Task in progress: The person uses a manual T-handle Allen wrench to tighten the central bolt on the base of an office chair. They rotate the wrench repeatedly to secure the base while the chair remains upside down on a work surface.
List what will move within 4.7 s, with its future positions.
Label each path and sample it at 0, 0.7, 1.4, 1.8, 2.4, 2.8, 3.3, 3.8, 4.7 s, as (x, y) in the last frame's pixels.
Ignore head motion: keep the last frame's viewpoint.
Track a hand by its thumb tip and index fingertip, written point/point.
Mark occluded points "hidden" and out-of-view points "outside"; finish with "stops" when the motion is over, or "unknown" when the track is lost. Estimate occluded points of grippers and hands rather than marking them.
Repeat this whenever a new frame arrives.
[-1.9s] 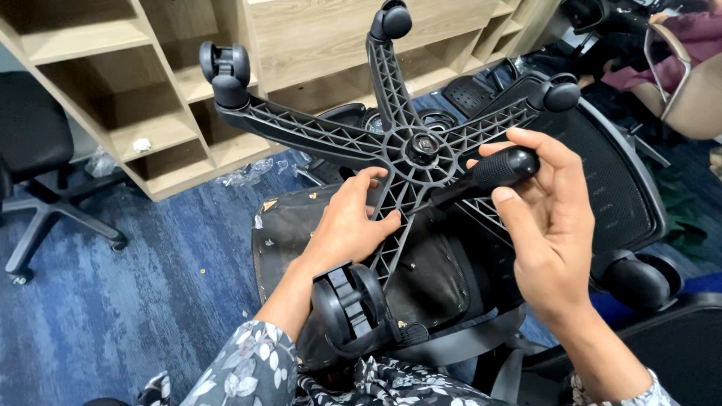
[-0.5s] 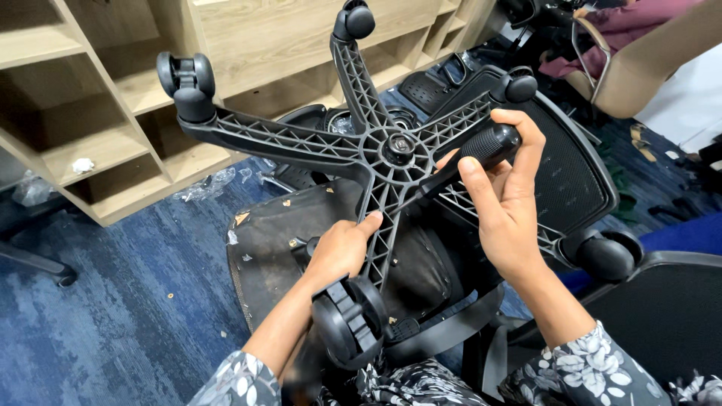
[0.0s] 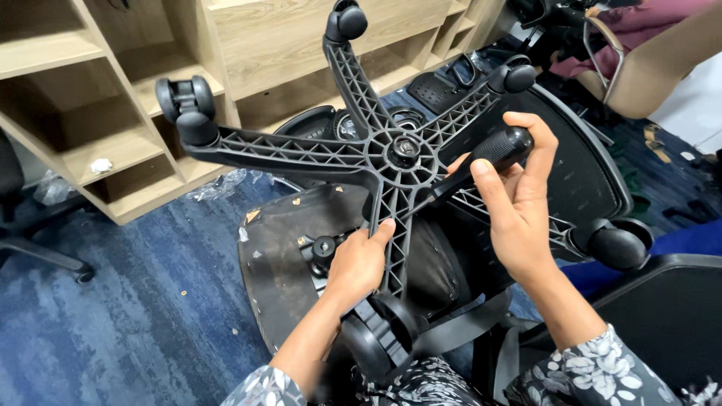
black-handled screwdriver: (472, 168) (468, 171) (468, 151) (476, 142) (471, 147) (459, 141) (453, 147) (457, 135) (452, 128)
black five-legged chair base with casters: (403, 153) (392, 148) (419, 148) (420, 148) (407, 149) stops
left hand: (387, 219)/(378, 247) (375, 211)/(376, 234) (395, 199)/(357, 194) (442, 200)/(405, 162) (395, 201)/(393, 189) (403, 205)/(397, 185) (398, 204)/(394, 192) (408, 204)/(404, 183) (392, 218)/(399, 186)
right hand: (476, 164)/(509, 114) (473, 169)/(492, 116) (498, 143)/(486, 94) (502, 143)/(486, 88) (493, 142)/(477, 88) (482, 124)/(471, 87) (459, 119)/(465, 91) (474, 99)/(470, 66) (472, 101)/(460, 63)

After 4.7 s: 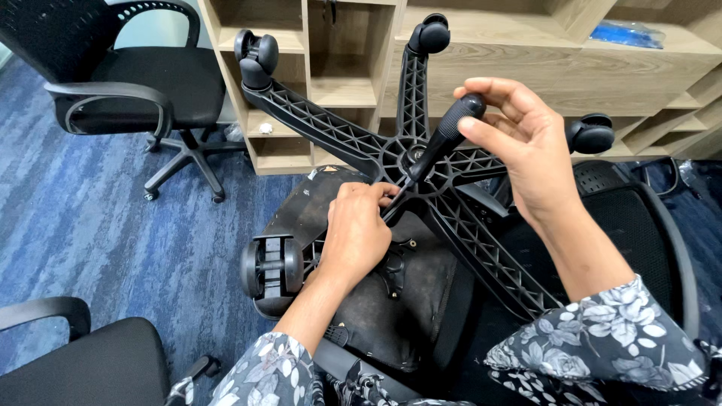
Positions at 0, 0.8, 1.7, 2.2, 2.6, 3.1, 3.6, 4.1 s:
black five-legged chair base with casters: (416, 159) (420, 172) (418, 167) (416, 164) (423, 168) stops
left hand: (370, 217)/(394, 194) (365, 213)/(391, 181) (373, 213)/(389, 192) (381, 208)/(389, 194) (386, 205)/(381, 197) (384, 207)/(390, 199) (385, 203)/(393, 189) (384, 202)/(379, 193)
right hand: (463, 126)/(467, 87) (474, 123)/(479, 72) (439, 129)/(457, 77) (439, 127)/(434, 98) (457, 139)/(462, 76) (447, 141)/(469, 71) (445, 141)/(474, 74) (444, 142)/(448, 91)

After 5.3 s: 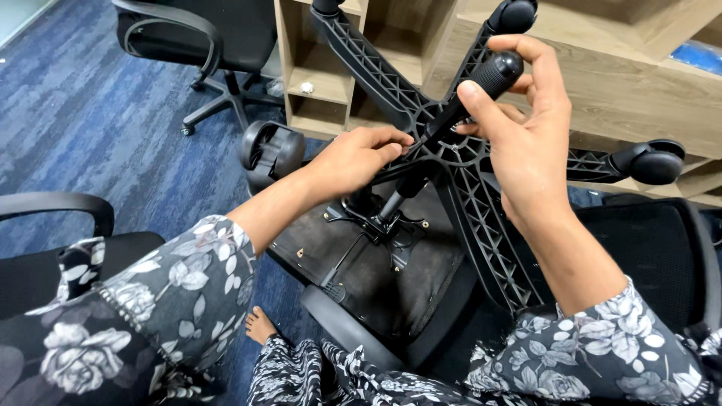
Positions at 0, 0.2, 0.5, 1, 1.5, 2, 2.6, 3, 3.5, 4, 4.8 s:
black-handled screwdriver: (458, 106) (454, 103) (454, 110) (465, 114) (469, 119) (475, 105) (448, 99) (458, 106) (456, 106) (458, 110) (464, 106)
black five-legged chair base with casters: (451, 132) (448, 135) (447, 136) (452, 142) (459, 153) (457, 134) (443, 140) (443, 140) (447, 141) (450, 140) (456, 138)
left hand: (398, 150)/(407, 143) (394, 149)/(404, 144) (394, 156)/(408, 144) (391, 168)/(407, 144) (385, 166)/(398, 139) (364, 169)/(372, 141) (397, 162)/(413, 157) (408, 166)/(421, 165) (404, 167)/(410, 157) (409, 174)/(415, 160) (416, 177)/(430, 164)
right hand: (462, 87)/(492, 35) (477, 99)/(517, 30) (458, 93)/(505, 41) (481, 101)/(509, 61) (479, 105)/(499, 55) (502, 97)/(522, 37) (466, 103)/(496, 45) (479, 101)/(507, 49) (461, 100)/(500, 39) (464, 102)/(498, 41) (490, 91)/(513, 46)

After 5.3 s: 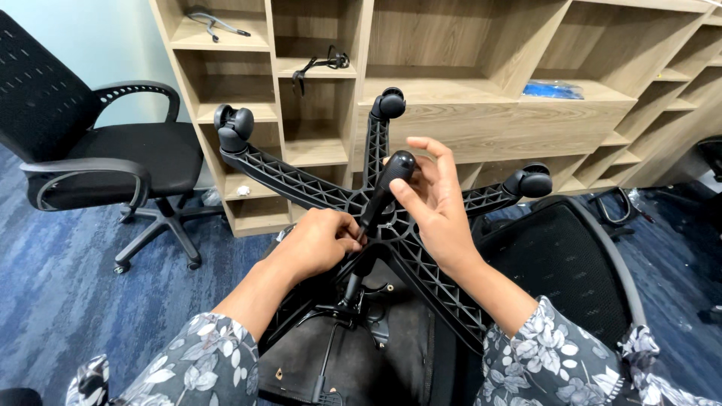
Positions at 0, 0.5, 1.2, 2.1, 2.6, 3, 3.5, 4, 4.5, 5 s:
left hand: (354, 245)/(357, 239) (354, 245)/(364, 231) (358, 247)/(356, 237) (358, 250)/(355, 239) (360, 248)/(355, 240) (361, 236)/(374, 230) (359, 243)/(356, 229) (362, 245)/(357, 239) (373, 231)/(381, 197) (374, 241)/(350, 221)
right hand: (395, 186)/(410, 143) (386, 187)/(404, 144) (379, 203)/(404, 143) (373, 199)/(384, 167) (382, 195)/(387, 145) (391, 189)/(397, 145) (377, 203)/(383, 159) (376, 214)/(383, 165) (383, 211)/(395, 151) (372, 213)/(382, 169)

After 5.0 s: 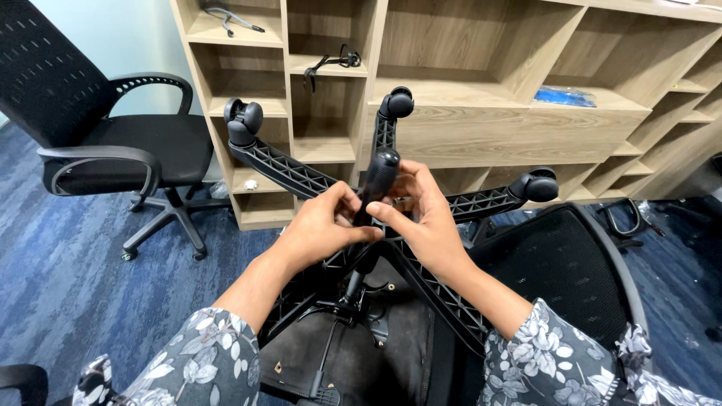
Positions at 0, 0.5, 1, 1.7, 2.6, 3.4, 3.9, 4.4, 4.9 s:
black-handled screwdriver: (373, 189) (379, 183) (388, 188) (375, 181) (388, 194) (393, 189) (384, 185) (380, 186) (391, 194)
left hand: (374, 237)/(351, 216) (373, 224)/(368, 186) (372, 227)/(379, 180) (372, 220)/(370, 177) (381, 240)/(372, 199) (374, 220)/(380, 184) (377, 221)/(375, 199) (382, 226)/(359, 207) (378, 228)/(375, 210)
right hand: (373, 209)/(385, 165) (386, 201)/(398, 148) (394, 198)/(407, 140) (386, 201)/(393, 161) (376, 204)/(391, 172) (392, 193)/(411, 153) (405, 188)/(422, 155) (384, 198)/(401, 161) (404, 190)/(416, 158)

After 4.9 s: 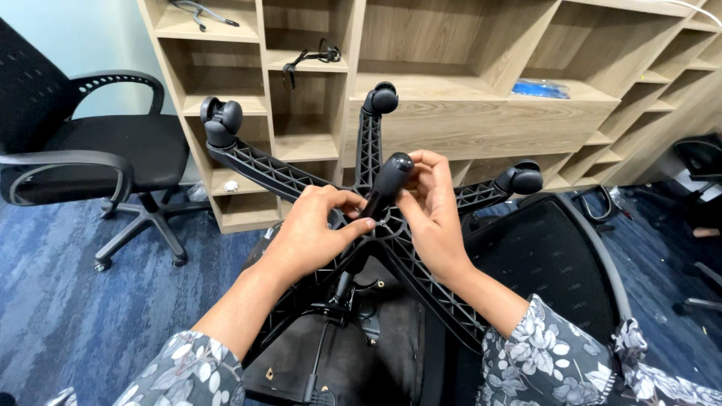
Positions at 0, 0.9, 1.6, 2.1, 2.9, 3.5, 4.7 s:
left hand: (369, 229)/(364, 210) (362, 229)/(347, 207) (359, 231)/(356, 209) (369, 246)/(360, 226) (372, 244)/(364, 222) (371, 242)/(355, 217) (367, 235)/(360, 216)
right hand: (394, 189)/(405, 155) (380, 203)/(400, 150) (396, 185)/(404, 148) (371, 206)/(384, 169) (376, 197)/(390, 168) (366, 212)/(373, 164) (408, 184)/(408, 140)

